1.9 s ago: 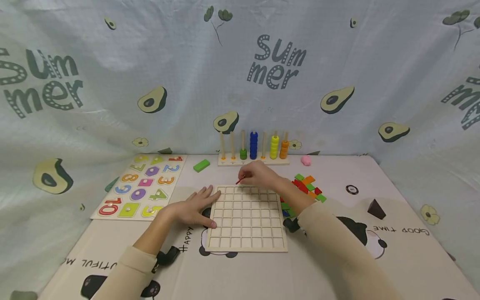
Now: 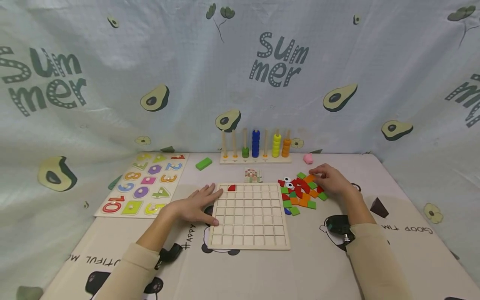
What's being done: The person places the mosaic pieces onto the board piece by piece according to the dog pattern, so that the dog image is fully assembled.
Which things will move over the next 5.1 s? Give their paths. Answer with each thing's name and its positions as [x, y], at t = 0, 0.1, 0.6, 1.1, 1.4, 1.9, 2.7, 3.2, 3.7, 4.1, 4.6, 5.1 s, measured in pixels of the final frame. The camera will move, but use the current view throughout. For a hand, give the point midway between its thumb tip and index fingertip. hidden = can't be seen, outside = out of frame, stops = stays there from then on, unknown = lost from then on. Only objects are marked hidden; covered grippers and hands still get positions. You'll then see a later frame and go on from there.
orange square tile: [312, 177] [312, 177] [301, 166] [241, 186] stops
red quarter-circle tile: hidden hidden hidden hidden hidden hidden hidden [295, 182] [295, 182] [292, 173] [250, 183] [248, 187]
right hand: [308, 176] [308, 177] [296, 168] [238, 187] [236, 191] [235, 191] [260, 169] [294, 176] [294, 180] [287, 174] [246, 184] [244, 190]

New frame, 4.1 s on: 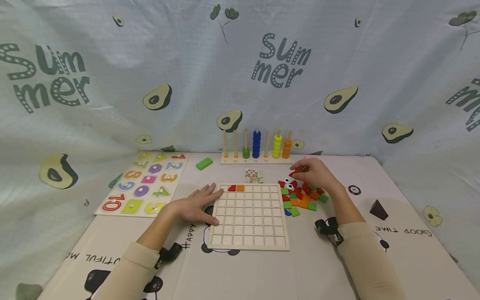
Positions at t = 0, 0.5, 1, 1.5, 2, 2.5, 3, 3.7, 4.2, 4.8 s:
red quarter-circle tile: [293, 174] [251, 183] [249, 187] stops
red quarter-circle tile: [319, 192] [319, 192] [319, 192] [319, 192] [319, 192] [319, 192] [320, 190] [247, 178] [224, 193] [224, 195]
right hand: [288, 174] [247, 184] [244, 190] [244, 192] [257, 179] [307, 181] [317, 189] [246, 179] [222, 193] [220, 194]

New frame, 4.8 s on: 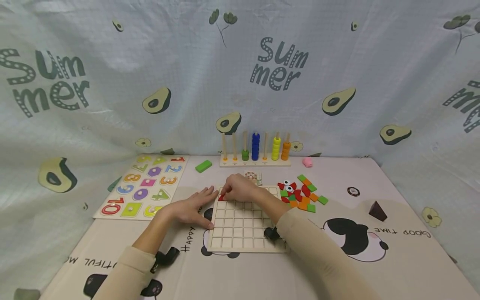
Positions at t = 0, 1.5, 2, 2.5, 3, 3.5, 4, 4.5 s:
white eye tile: [287, 183] [287, 181] [260, 175] [231, 195] stops
right hand: [219, 197] [281, 179] [254, 174] [227, 193] [226, 197] [228, 193] [275, 173] [288, 191]

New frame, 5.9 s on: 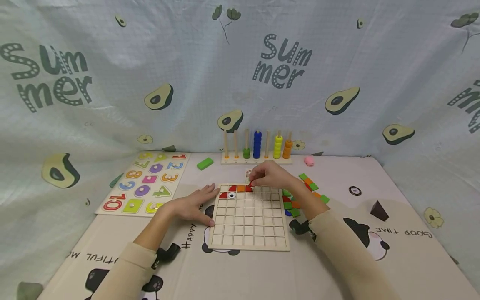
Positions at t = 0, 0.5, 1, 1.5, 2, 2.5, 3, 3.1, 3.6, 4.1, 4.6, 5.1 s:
red triangle tile: [251, 183] [240, 195] stops
white eye tile: [292, 187] [292, 187] [292, 187] [292, 187] [292, 187] [293, 185] [295, 183] [292, 179] [257, 183] [249, 194] stops
right hand: [248, 183] [237, 195] [238, 198] [245, 184] [286, 179] [289, 186] [290, 183] [286, 178] [251, 181] [244, 195] stops

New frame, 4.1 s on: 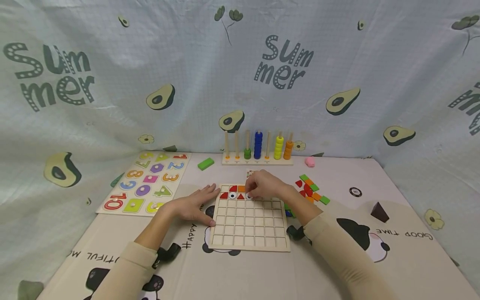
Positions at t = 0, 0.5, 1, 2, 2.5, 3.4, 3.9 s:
red quarter-circle tile: [299, 183] [299, 183] [299, 183] [299, 182] [300, 182] [261, 188] [258, 196]
right hand: [244, 195] [245, 196] [246, 196] [295, 182] [294, 184] [257, 188] [253, 195]

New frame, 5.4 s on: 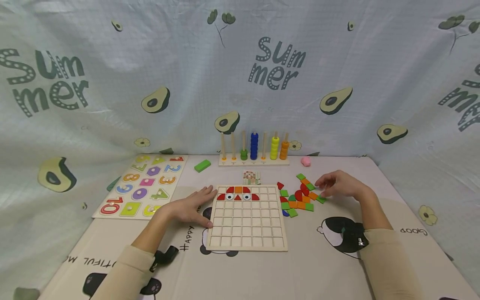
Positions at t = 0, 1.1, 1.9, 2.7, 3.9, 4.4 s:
green square tile: [321, 199] [293, 179] [227, 201] [220, 204] stops
right hand: [314, 190] [290, 178] [225, 200] [218, 205] [274, 183] [277, 185]

